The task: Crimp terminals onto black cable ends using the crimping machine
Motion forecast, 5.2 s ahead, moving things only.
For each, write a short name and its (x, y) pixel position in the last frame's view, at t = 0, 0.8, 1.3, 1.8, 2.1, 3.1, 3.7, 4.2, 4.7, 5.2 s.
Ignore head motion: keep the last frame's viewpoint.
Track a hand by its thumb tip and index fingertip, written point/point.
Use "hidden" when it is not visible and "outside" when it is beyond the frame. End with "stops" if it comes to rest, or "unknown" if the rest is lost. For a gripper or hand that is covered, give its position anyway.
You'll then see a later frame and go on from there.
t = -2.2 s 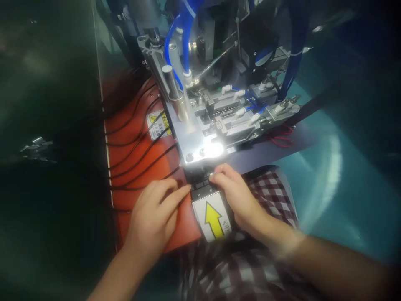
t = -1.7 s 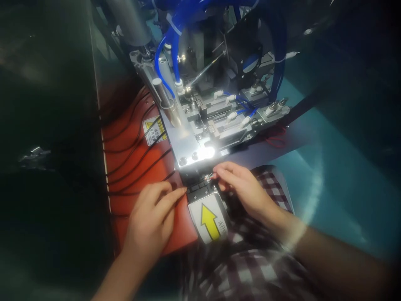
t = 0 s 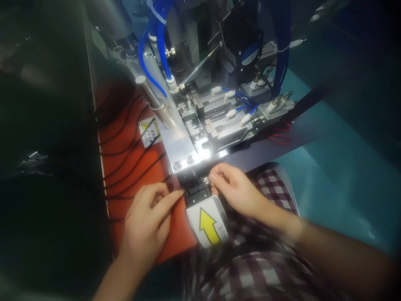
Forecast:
black cable with stripped wire ends: (117, 220) (121, 222) (130, 218) (131, 217) (128, 222) (123, 220) (122, 218) (113, 221) (162, 204) (162, 203)
left hand: (166, 201)/(183, 194) (173, 201)/(191, 186) (191, 193)/(204, 181) (193, 193)/(204, 180) (191, 194)/(204, 180) (173, 200)/(186, 192) (173, 200)/(186, 192) (164, 205)/(183, 195) (137, 218)/(158, 206) (132, 218)/(158, 203)

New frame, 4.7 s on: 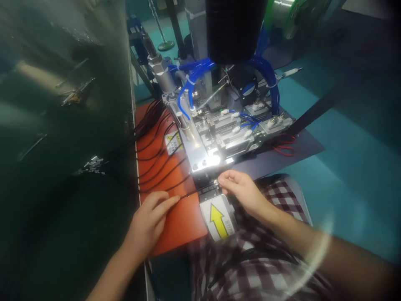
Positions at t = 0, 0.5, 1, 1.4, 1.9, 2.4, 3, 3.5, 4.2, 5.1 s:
black cable with stripped wire ends: (182, 197) (182, 197) (179, 201) (179, 200) (173, 183) (172, 184) (172, 186) (161, 198) stops
black cable with stripped wire ends: hidden hidden (148, 294) (148, 294) (148, 294) (148, 294) (144, 298) outside (149, 228) (137, 238)
left hand: (163, 206)/(178, 199) (160, 206)/(178, 197) (164, 206)/(175, 203) (165, 205)/(175, 203) (162, 187)/(172, 184) (162, 187)/(173, 186) (165, 186)/(175, 185) (164, 281)/(184, 265) (211, 215)/(217, 209) (201, 221)/(199, 229)
right hand: (218, 179)/(220, 185) (218, 180)/(221, 185) (242, 187)/(244, 193) (266, 216)/(271, 222) (260, 226)/(266, 234) (252, 237)/(260, 244) outside (197, 263)/(201, 278) (215, 215)/(216, 221) (208, 215)/(209, 214)

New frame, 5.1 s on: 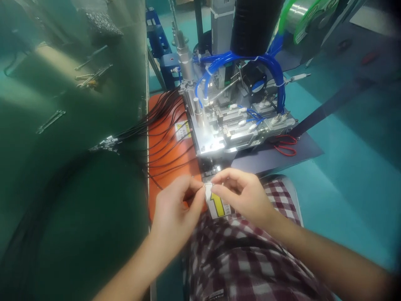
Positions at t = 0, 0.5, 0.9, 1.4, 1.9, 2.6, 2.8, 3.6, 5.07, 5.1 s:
black cable with stripped wire ends: (158, 186) (158, 180) (156, 178) (152, 180) (153, 180) (153, 180) (153, 181) (153, 181) stops
left hand: (204, 192)/(202, 198) (212, 183)/(210, 184) (204, 175)/(202, 182) (204, 177)/(202, 183) (205, 177)/(203, 185) (204, 179)/(202, 185) (205, 181)/(202, 186) (209, 188)/(201, 191) (202, 180)/(199, 188) (203, 180)/(199, 188)
right hand: (211, 187)/(212, 187) (208, 183)/(214, 190) (205, 180)/(208, 187) (204, 176)/(207, 179) (204, 180)/(207, 182) (206, 182)/(210, 186) (206, 176)/(211, 189) (208, 184)/(210, 189) (206, 183)/(207, 185) (206, 182)/(207, 185)

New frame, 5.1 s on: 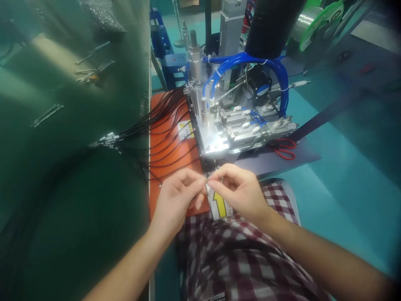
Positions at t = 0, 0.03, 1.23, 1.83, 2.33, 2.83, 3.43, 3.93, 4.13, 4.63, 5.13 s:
black cable with stripped wire ends: (158, 181) (158, 181) (161, 179) (163, 179) (159, 176) (158, 179) (153, 179) (165, 176) (169, 173) (174, 169) (173, 169)
left hand: (208, 179)/(204, 187) (208, 179)/(204, 187) (211, 178)/(206, 185) (207, 179)/(205, 184) (205, 175)/(201, 182) (204, 174)/(208, 175) (201, 177)/(198, 184) (209, 181)/(210, 184) (210, 178)/(211, 180) stops
right hand: (211, 182)/(211, 184) (211, 182)/(212, 184) (211, 183)/(214, 192) (212, 181)/(214, 191) (204, 178)/(205, 182) (202, 175)/(208, 188) (203, 177)/(207, 189) (221, 167)/(221, 179) (228, 162)/(223, 169) (219, 159)/(224, 170) (221, 165)/(223, 170)

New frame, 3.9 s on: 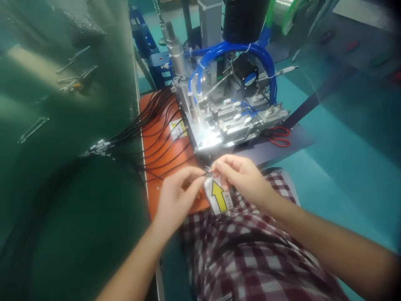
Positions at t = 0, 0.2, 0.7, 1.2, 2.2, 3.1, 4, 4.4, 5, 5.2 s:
black cable with stripped wire ends: (159, 178) (163, 174) (168, 170) (167, 170) (169, 169) (173, 168) stops
left hand: (205, 178)/(206, 180) (206, 175)/(207, 177) (208, 173)/(209, 175) (206, 172)/(207, 174) (208, 174)/(209, 175) (206, 170)/(210, 166) stops
right hand: (216, 163)/(217, 174) (223, 156)/(219, 164) (213, 155)/(219, 165) (216, 161)/(218, 165) (215, 160)/(215, 164) (218, 157)/(220, 161) (220, 158)/(221, 160) (220, 157)/(221, 160) (220, 165)/(221, 167) (219, 164)/(222, 166)

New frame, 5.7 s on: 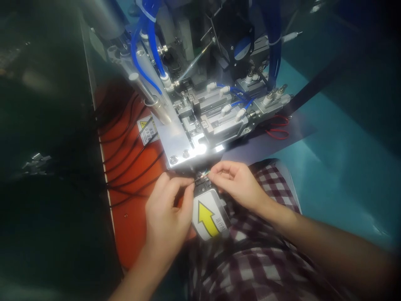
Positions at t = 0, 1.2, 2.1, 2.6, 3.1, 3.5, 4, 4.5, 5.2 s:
left hand: (189, 187)/(193, 186) (190, 186)/(194, 185) (189, 186)/(195, 186) (189, 185)/(194, 186) (189, 186)/(194, 186) (190, 186)/(194, 186) (189, 186)/(194, 185) (187, 188)/(199, 179) (188, 188)/(198, 179)
right hand: (207, 179)/(211, 179) (209, 173)/(212, 177) (210, 175)/(210, 177) (208, 172)/(210, 176) (207, 174)/(210, 177) (210, 174)/(212, 178) (211, 172)/(212, 179) (208, 172)/(212, 177) (212, 172)/(211, 179)

